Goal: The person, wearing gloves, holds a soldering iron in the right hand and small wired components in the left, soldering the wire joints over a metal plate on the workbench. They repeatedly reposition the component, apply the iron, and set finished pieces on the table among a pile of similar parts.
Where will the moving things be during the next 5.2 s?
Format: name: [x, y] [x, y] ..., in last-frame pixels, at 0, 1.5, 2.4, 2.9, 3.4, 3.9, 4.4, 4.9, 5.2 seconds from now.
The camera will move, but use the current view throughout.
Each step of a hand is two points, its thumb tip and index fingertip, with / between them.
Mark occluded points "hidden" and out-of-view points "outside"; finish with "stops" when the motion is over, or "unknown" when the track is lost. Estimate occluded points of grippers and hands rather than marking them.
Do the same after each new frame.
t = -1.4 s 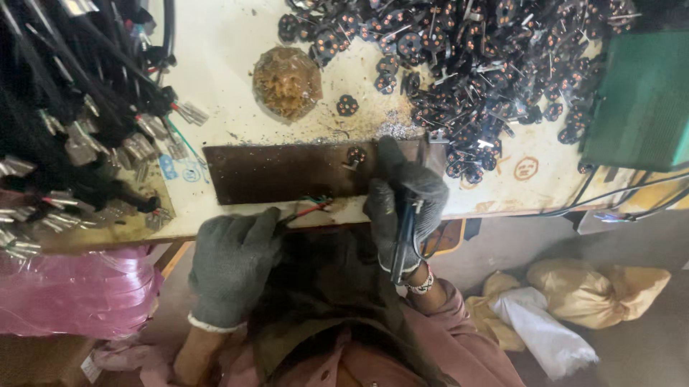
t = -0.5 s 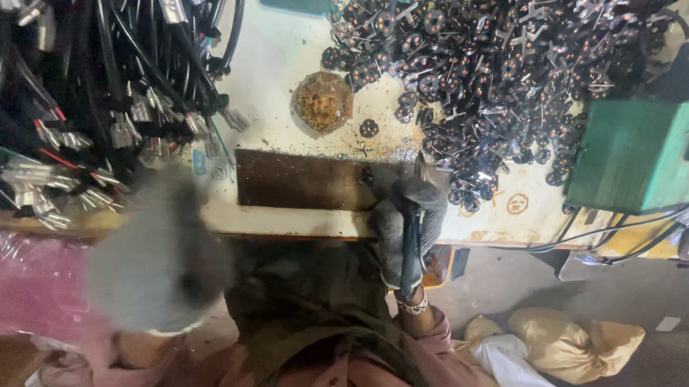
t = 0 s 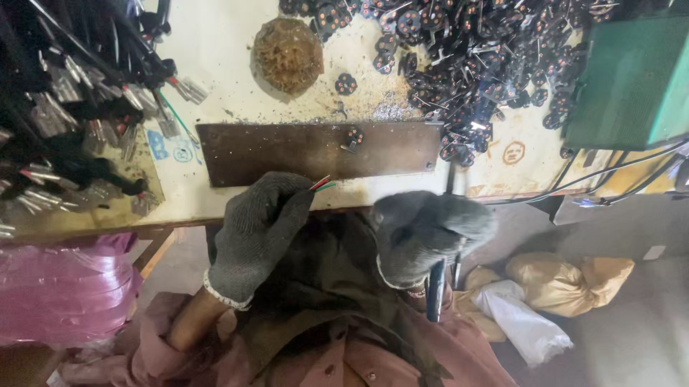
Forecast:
soldering iron with blue handle: [444, 242] [393, 212] [401, 201] [406, 207] [384, 192] [371, 189] [386, 221] [385, 219] [378, 226]
black cable with red and green wires: [310, 190] [324, 206] [336, 198] [336, 204] [253, 110] [303, 164] [313, 167] [315, 169] [317, 171]
round black connector with metal tab: [353, 137] [353, 137] [353, 137] [353, 137] [350, 141] [321, 155] stops
left hand: [305, 200]/[305, 192] [319, 216]/[316, 201] [333, 206]/[337, 192] [332, 217]/[331, 206] [282, 93]/[269, 104] [296, 167]/[288, 162] [321, 168]/[315, 163] [325, 176]/[315, 169] [326, 174]/[316, 170]
right hand: [387, 205]/[394, 190] [329, 204]/[339, 187] [346, 201]/[373, 171] [343, 208]/[359, 188] [356, 165]/[378, 146] [326, 163]/[337, 145] [360, 204]/[366, 192] [356, 208]/[362, 196] [356, 213]/[361, 201]

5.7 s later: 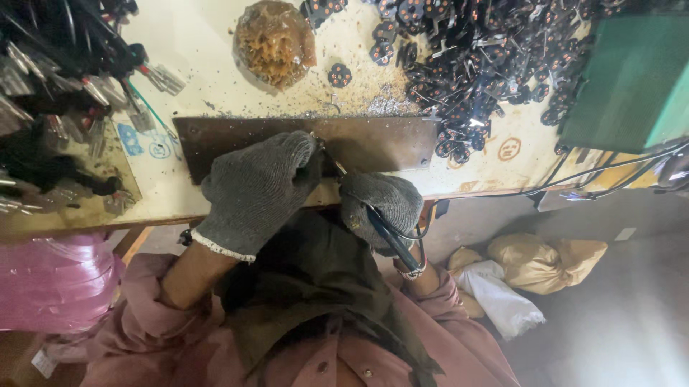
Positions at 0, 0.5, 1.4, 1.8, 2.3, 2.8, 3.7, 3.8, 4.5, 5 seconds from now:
soldering iron with blue handle: [369, 211] [371, 211] [431, 198] [432, 222] [376, 193] [386, 211] [393, 197] [395, 198] [392, 198] [367, 195]
black cable with red and green wires: [307, 157] [310, 161] [305, 160] [309, 165] [310, 166] [314, 166] [320, 184] [324, 185] [233, 116] [311, 179]
round black connector with metal tab: [318, 143] [319, 150] [316, 147] [321, 153] [321, 155] [324, 150] [321, 159] [319, 159] [221, 80] [319, 150]
left hand: [314, 154]/[305, 152] [313, 164]/[302, 168] [312, 160]/[299, 162] [316, 167]/[308, 164] [321, 171]/[301, 165] [322, 163]/[304, 158] [309, 195]/[309, 186] [314, 195]/[314, 188] [256, 120]/[247, 115] [307, 181]/[310, 168]
right hand: [344, 196]/[350, 185] [345, 206]/[348, 205] [429, 188]/[404, 169] [387, 236]/[405, 178] [342, 162]/[345, 150] [334, 196]/[340, 184] [340, 194]/[367, 168] [364, 190]/[375, 161] [349, 170]/[352, 152] [333, 174]/[337, 154]

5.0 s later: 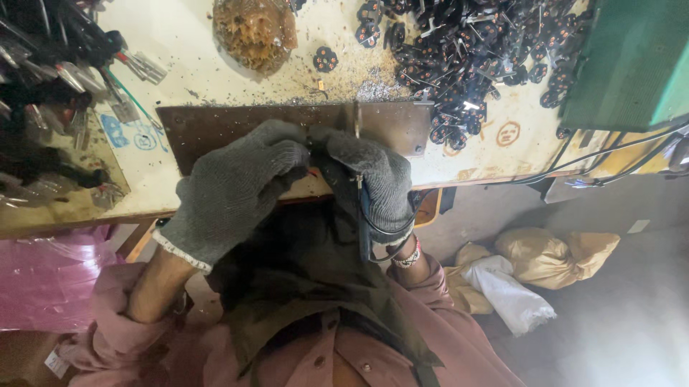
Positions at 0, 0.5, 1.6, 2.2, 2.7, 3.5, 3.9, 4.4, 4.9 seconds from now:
soldering iron with blue handle: [362, 185] [362, 184] [363, 178] [362, 215] [366, 213] [360, 209] [395, 197] [411, 126] [355, 197]
black cable with red and green wires: [301, 169] [302, 157] [302, 156] [302, 156] [305, 158] [307, 153] [303, 153] [286, 150] [292, 148]
round black connector with metal tab: [310, 140] [311, 141] [313, 142] [311, 146] [313, 148] [312, 140] [309, 144] [292, 148] [297, 147]
round black connector with metal tab: [370, 14] [370, 14] [370, 14] [370, 14] [370, 14] [370, 14] [370, 14] [361, 82] [355, 134]
left hand: [297, 171]/[300, 157] [304, 161]/[299, 145] [306, 158]/[296, 147] [304, 157]/[298, 148] [306, 162]/[303, 147] [305, 159]/[299, 151] [299, 157]/[293, 148] [283, 156]/[276, 149] [291, 153]/[283, 147]
right hand: [326, 164]/[330, 144] [319, 174]/[326, 148] [318, 169]/[324, 135] [334, 203]/[342, 187] [340, 209]/[345, 187] [331, 198]/[340, 183] [352, 179]/[358, 165] [379, 104]/[385, 78] [346, 178]/[346, 160]

